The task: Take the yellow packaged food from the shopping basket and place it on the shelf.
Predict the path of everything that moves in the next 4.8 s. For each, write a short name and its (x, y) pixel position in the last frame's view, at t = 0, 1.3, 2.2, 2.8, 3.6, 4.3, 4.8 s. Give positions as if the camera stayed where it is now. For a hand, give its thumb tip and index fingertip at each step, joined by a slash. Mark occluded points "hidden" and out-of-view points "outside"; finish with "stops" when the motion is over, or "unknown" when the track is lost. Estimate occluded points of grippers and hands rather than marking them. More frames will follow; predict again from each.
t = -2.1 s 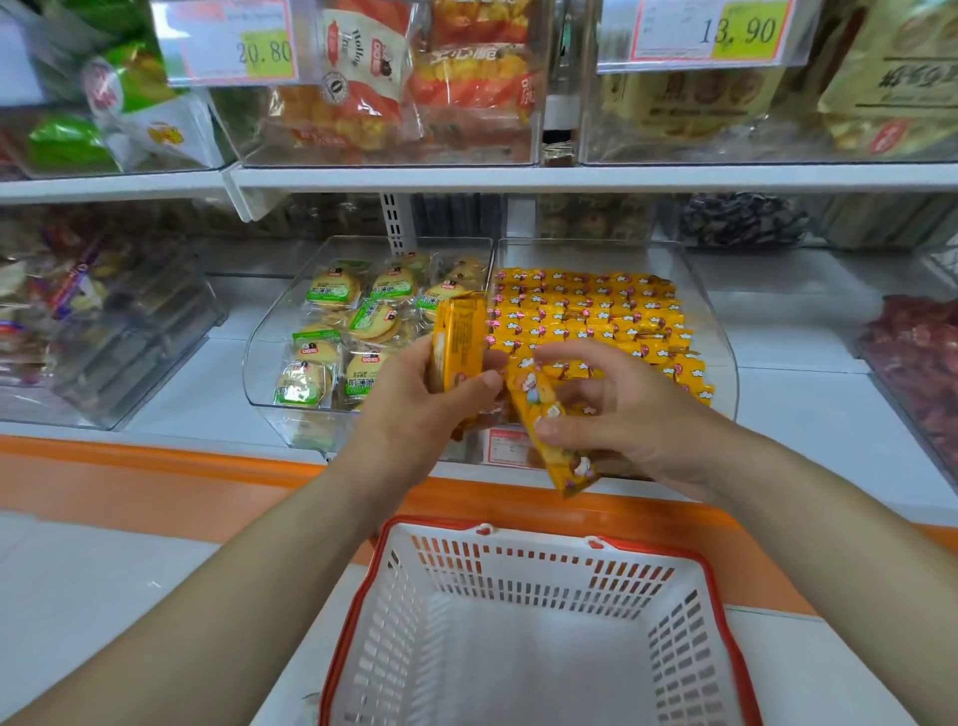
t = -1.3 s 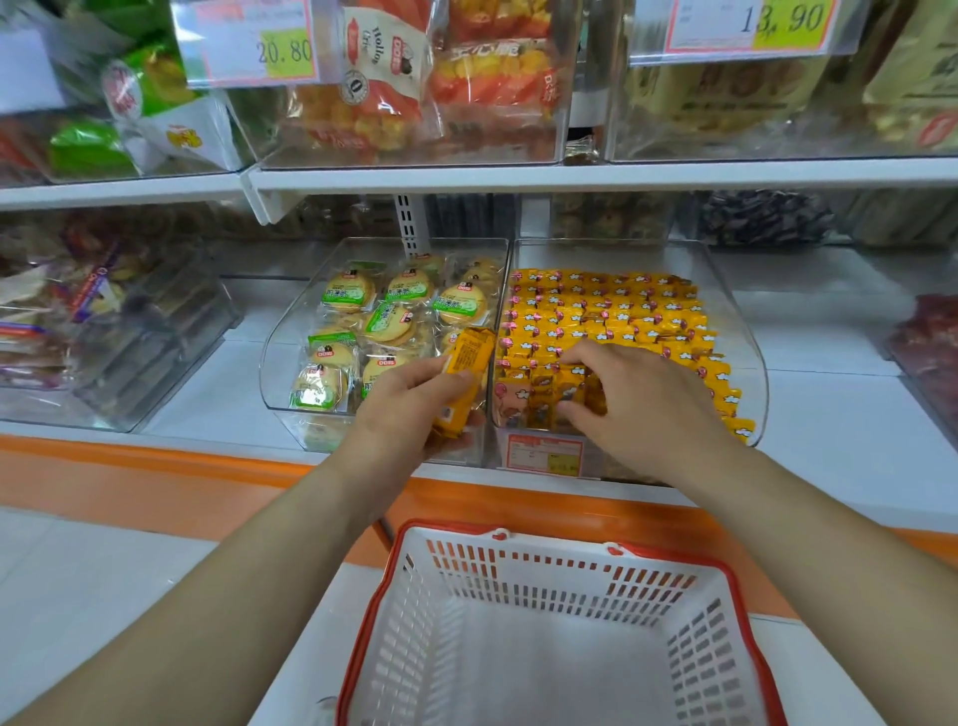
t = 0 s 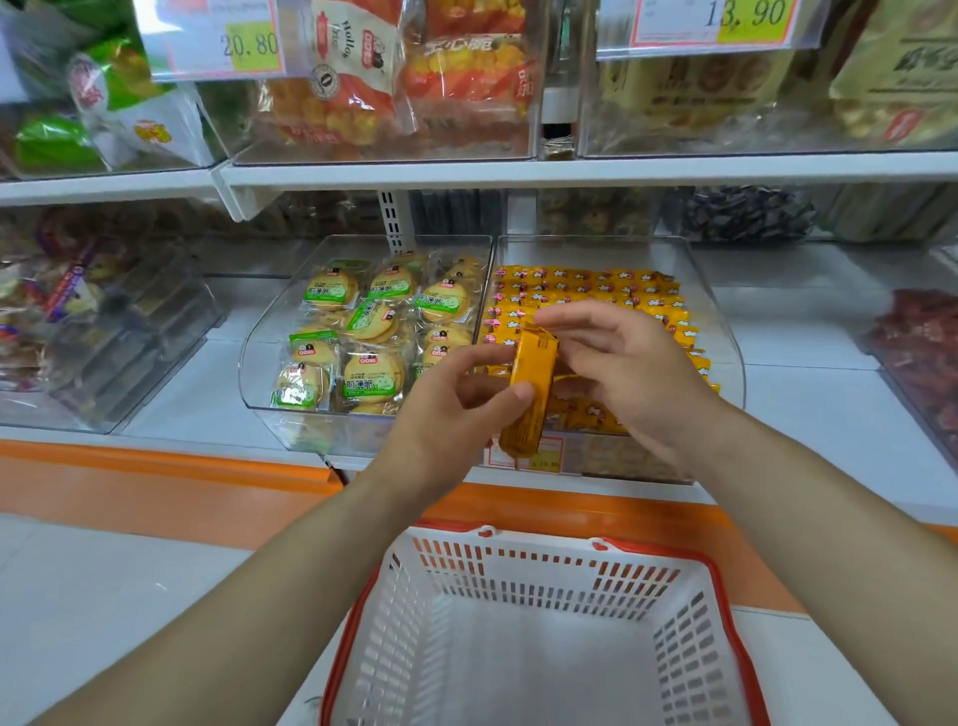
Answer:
yellow snack packet: (528, 392) (529, 348) (521, 394) hidden hidden hidden hidden
left hand: (521, 381)/(519, 354) (506, 343)/(480, 312) (496, 401)/(499, 362) (558, 410)/(568, 382) (565, 362)/(573, 361) (564, 363)/(578, 370) (575, 378)/(576, 373)
right hand: (558, 338)/(531, 319) (531, 343)/(549, 289) (510, 403)/(512, 369) (627, 424)/(621, 365) (552, 485)/(559, 394) (553, 479)/(553, 404) (545, 494)/(553, 431)

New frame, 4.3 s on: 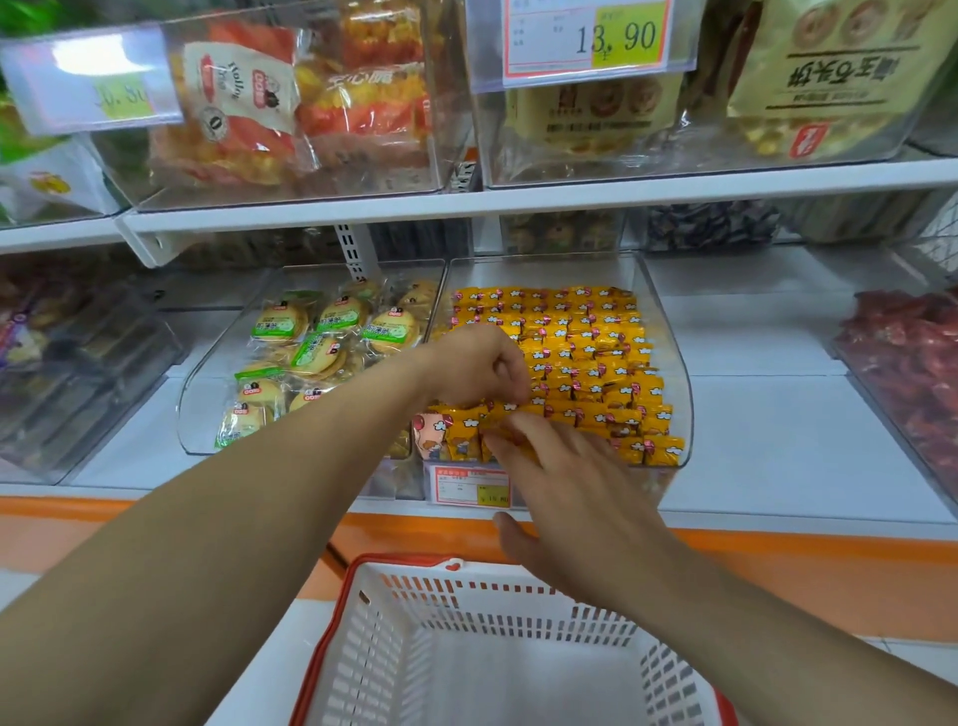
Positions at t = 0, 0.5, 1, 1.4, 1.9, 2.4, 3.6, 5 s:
left hand: (515, 389)/(526, 397) (526, 405)/(524, 401) (489, 369)/(497, 378) (458, 365)/(467, 376) (470, 406)/(467, 407) (458, 377)/(455, 374) (449, 388)/(452, 385) (457, 399)/(458, 394)
right hand: (496, 518)/(496, 436) (491, 533)/(502, 463) (483, 486)/(480, 410) (438, 541)/(434, 435) (440, 540)/(434, 433) (434, 536)/(433, 438) (432, 457)/(430, 428) (471, 449)/(471, 381)

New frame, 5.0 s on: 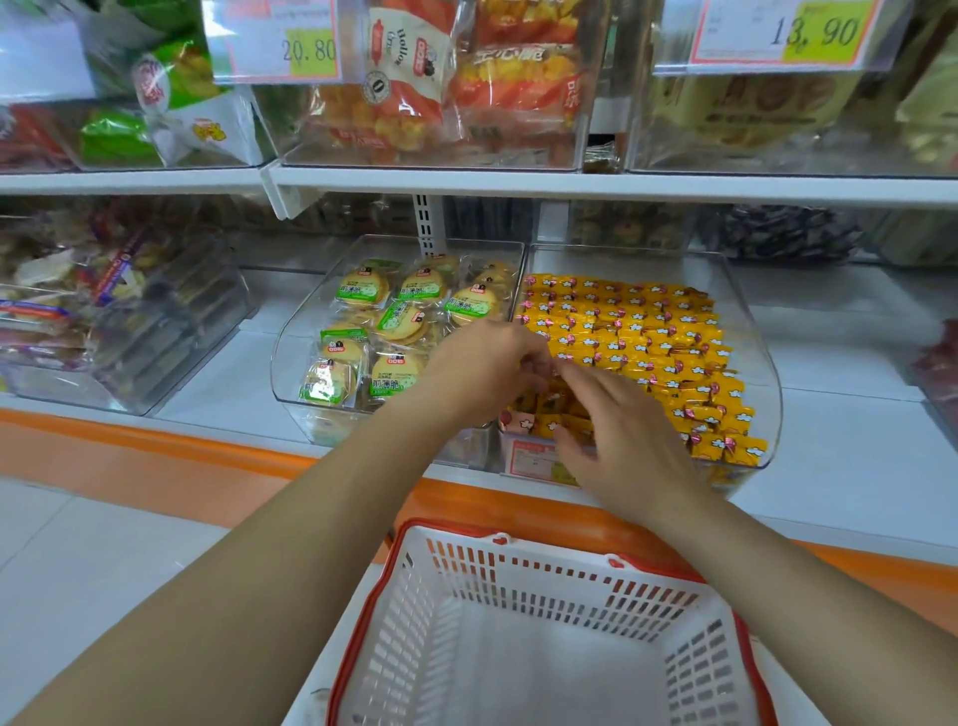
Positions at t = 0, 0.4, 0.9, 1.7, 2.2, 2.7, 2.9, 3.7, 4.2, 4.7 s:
left hand: (541, 377)/(542, 373) (523, 406)/(531, 393) (531, 405)/(528, 392) (605, 407)/(600, 361) (602, 383)/(606, 345) (609, 359)/(605, 326) (610, 329)/(606, 298) (601, 310)/(594, 287) (616, 352)/(602, 307) (611, 360)/(603, 326)
right hand: (552, 427)/(556, 361) (552, 433)/(543, 399) (558, 428)/(556, 387) (617, 404)/(626, 357) (614, 382)/(617, 340) (620, 358)/(630, 324) (627, 324)/(639, 296) (624, 311)/(636, 288) (635, 351)/(653, 305) (623, 362)/(645, 324)

